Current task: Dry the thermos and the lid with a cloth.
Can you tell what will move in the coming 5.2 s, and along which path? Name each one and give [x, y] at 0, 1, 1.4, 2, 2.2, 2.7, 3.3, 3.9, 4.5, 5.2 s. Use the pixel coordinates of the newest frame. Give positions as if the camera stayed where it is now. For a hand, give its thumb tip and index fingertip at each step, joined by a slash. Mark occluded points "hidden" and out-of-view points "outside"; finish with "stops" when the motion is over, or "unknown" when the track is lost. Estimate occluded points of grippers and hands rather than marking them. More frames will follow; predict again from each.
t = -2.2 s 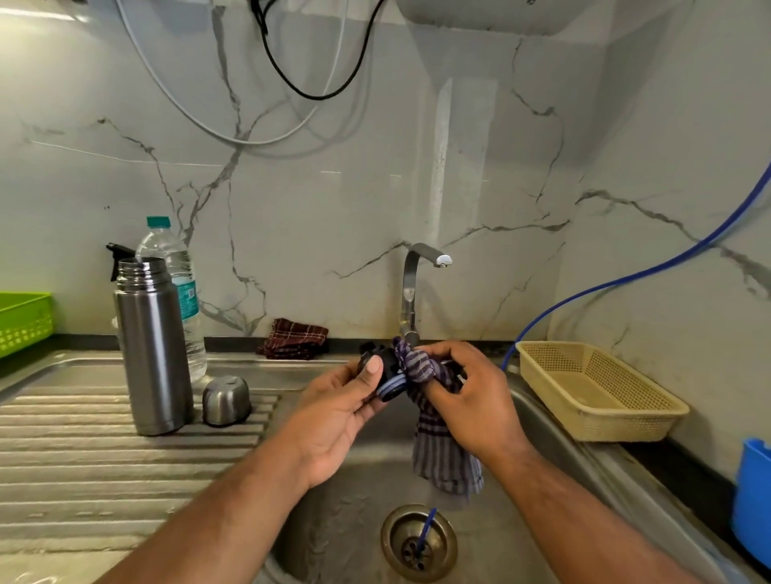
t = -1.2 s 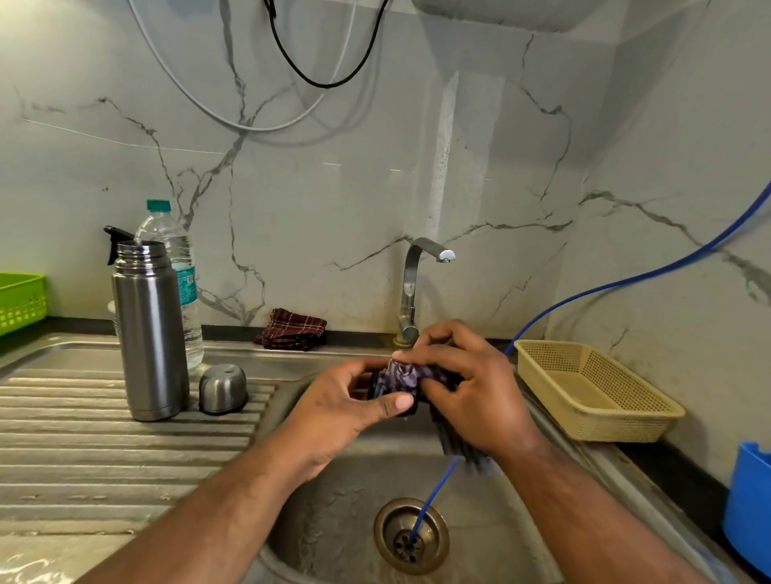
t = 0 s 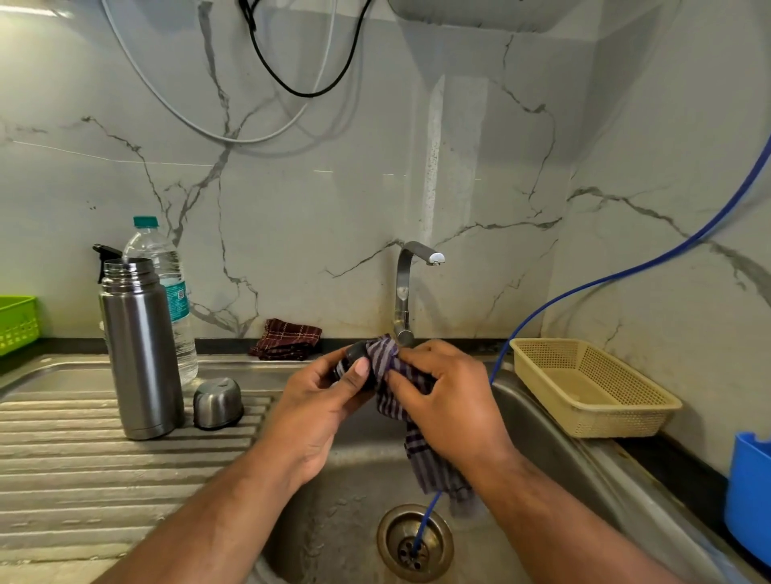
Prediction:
black thermos stopper: [357, 361] [394, 363] [369, 339] [382, 356] [367, 360] [356, 353] [381, 362] [376, 373] stops
purple checked cloth: [416, 424] [442, 404] [451, 377] [446, 424] [432, 423] [429, 428] [441, 429] [439, 436] [440, 438] [430, 432]
left hand: [365, 367]/[368, 352] [383, 365]/[402, 352] [357, 345]/[376, 330] [381, 365]/[386, 338] [382, 366]/[384, 344] [364, 354]/[370, 339] [382, 373]/[387, 350] [380, 381]/[385, 359] [398, 390]/[395, 350] [400, 401]/[392, 344]
right hand: [391, 369]/[387, 349] [420, 347]/[419, 331] [469, 311]/[469, 297] [422, 353]/[411, 332] [409, 366]/[388, 330] [400, 371]/[384, 338] [413, 356]/[402, 346] [402, 372]/[399, 346] [407, 369]/[403, 358] [401, 364]/[402, 346]

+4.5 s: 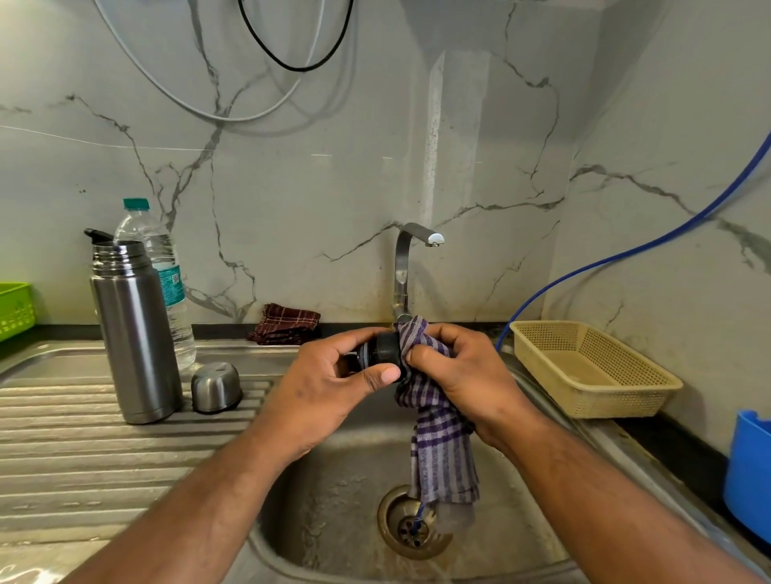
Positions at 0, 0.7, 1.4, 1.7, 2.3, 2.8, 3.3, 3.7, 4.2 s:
black thermos stopper: [383, 354] [379, 355] [394, 364] [383, 350] [368, 340] [360, 333] [364, 338] [377, 353] [386, 370]
purple checked cloth: [438, 419] [429, 414] [434, 416] [422, 408] [426, 405] [425, 409] [423, 418] [430, 412] [432, 418]
left hand: [397, 372]/[393, 331] [398, 382]/[390, 326] [411, 394]/[400, 331] [402, 373]/[396, 328] [374, 347]/[393, 336] [362, 337]/[369, 319] [365, 340]/[377, 330] [384, 359]/[387, 339] [393, 378]/[393, 354]
right hand: [405, 351]/[402, 340] [400, 346]/[400, 327] [414, 335]/[406, 329] [410, 330]/[399, 319] [391, 351]/[381, 331] [394, 348]/[390, 335] [389, 349]/[392, 333] [405, 340]/[399, 321] [401, 348]/[394, 328]

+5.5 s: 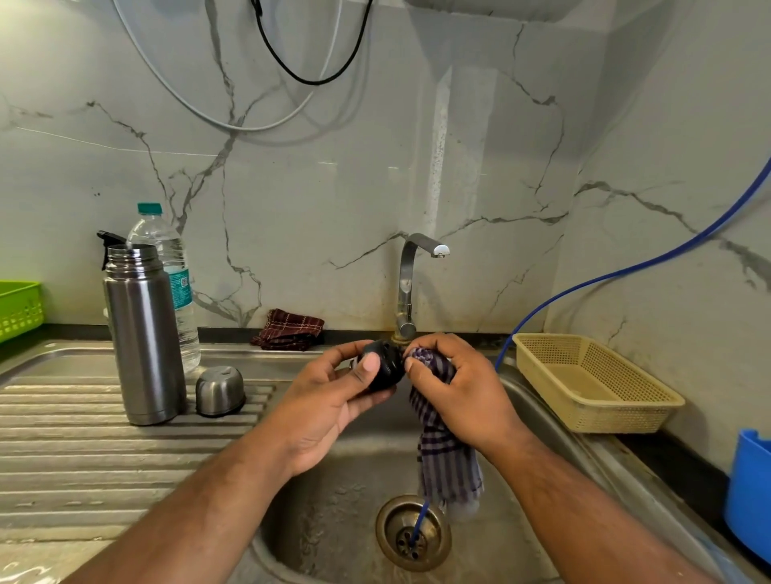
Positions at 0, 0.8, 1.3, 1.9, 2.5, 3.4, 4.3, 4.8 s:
black thermos stopper: [382, 365] [377, 359] [382, 368] [393, 366] [383, 357] [189, 406] [184, 426] [184, 426]
steel thermos cup lid: [220, 391] [220, 391] [220, 391] [220, 391] [220, 391] [220, 391] [225, 396] [265, 373]
purple checked cloth: [441, 434] [433, 433] [424, 428] [429, 422] [425, 422] [439, 449] [438, 454] [441, 462]
left hand: [374, 363]/[377, 348] [374, 363]/[373, 342] [388, 374]/[381, 349] [388, 367]/[386, 345] [382, 362]/[381, 342] [210, 421]/[202, 395] [250, 389]/[249, 340] [263, 389]/[266, 353]
right hand: [406, 359]/[403, 350] [406, 356]/[399, 352] [400, 354]/[394, 343] [411, 345]/[407, 328] [404, 347]/[397, 334] [400, 375]/[394, 365] [394, 380]/[392, 366] [392, 381]/[391, 373]

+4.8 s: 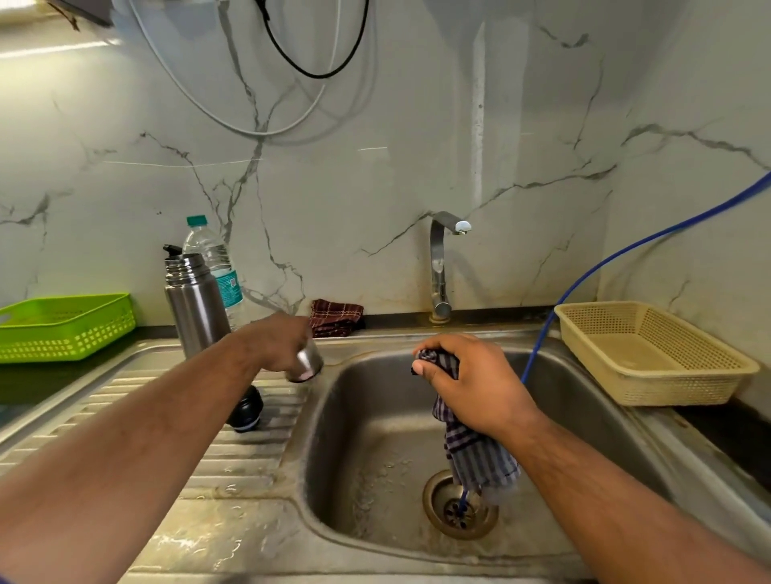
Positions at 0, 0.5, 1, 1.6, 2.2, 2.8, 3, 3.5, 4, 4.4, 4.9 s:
steel thermos cup lid: [306, 359] [377, 359] [385, 366] [381, 370] [381, 353] [384, 367] [385, 355] [373, 358] [383, 362] [379, 361] [373, 359]
purple checked cloth: [467, 436] [482, 381] [491, 347] [441, 391] [432, 377] [421, 365] [435, 387] [422, 385] [430, 392] [439, 392] [426, 384]
left hand: [305, 373]/[307, 340] [389, 373]/[380, 349] [394, 387]/[398, 356] [409, 392]/[407, 359] [360, 335]/[401, 345] [382, 341]/[410, 343] [368, 337]/[406, 334] [378, 338]/[404, 337] [382, 343]/[408, 338] [391, 354]/[411, 344] [375, 332]/[407, 332]
right hand: [415, 361]/[415, 353] [486, 337]/[483, 333] [494, 299]/[499, 281] [404, 359]/[397, 333] [401, 353]/[393, 324] [386, 353]/[390, 311] [401, 341]/[409, 328] [393, 342]/[393, 331] [398, 343]/[396, 335] [408, 334]/[408, 334] [401, 335]/[396, 329]

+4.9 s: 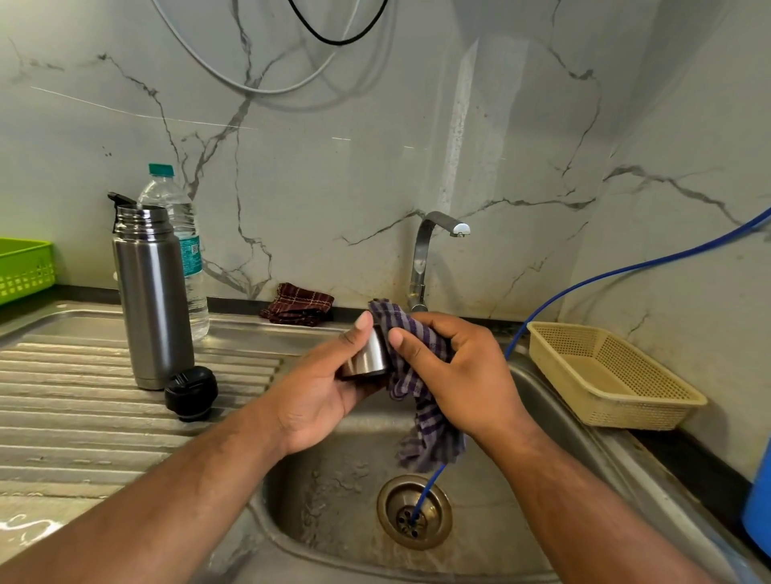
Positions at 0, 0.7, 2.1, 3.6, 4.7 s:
steel thermos cup lid: [365, 354] [380, 367] [371, 358] [359, 358] [381, 384]
purple checked cloth: [420, 388] [432, 400] [426, 396] [413, 393] [413, 377]
left hand: [370, 325]/[400, 330] [367, 341]/[392, 349] [396, 342]/[401, 341] [400, 362]/[401, 351] [413, 412]/[390, 308]
right hand: [400, 332]/[394, 325] [410, 336]/[405, 339] [404, 332]/[399, 327] [392, 347]/[386, 337] [378, 362]/[371, 334]

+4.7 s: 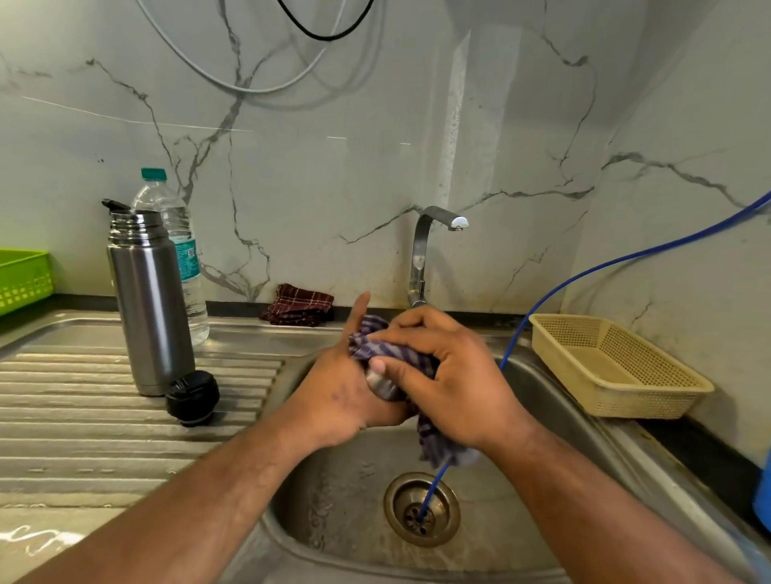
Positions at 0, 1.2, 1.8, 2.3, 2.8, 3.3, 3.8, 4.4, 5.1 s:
steel thermos cup lid: [383, 382] [355, 365] [357, 359] [405, 324] [412, 325] [411, 327] [416, 327] [411, 323] [408, 332]
purple checked cloth: [416, 373] [398, 380] [377, 387] [418, 357] [423, 362] [420, 359] [428, 365] [423, 361] [419, 370]
left hand: [417, 409]/[390, 305] [329, 309]/[374, 342] [327, 294]/[358, 323] [383, 306]/[384, 311] [408, 334]/[429, 336] [400, 333]/[430, 342] [420, 345]/[440, 357] [406, 330]/[432, 334] [404, 343]/[429, 350]
right hand: [379, 360]/[371, 332] [410, 359]/[384, 309] [357, 389]/[362, 315] [409, 339]/[418, 291] [423, 326]/[415, 300] [421, 319]/[417, 308] [428, 314]/[415, 320] [423, 315]/[418, 302] [418, 323]/[414, 315]

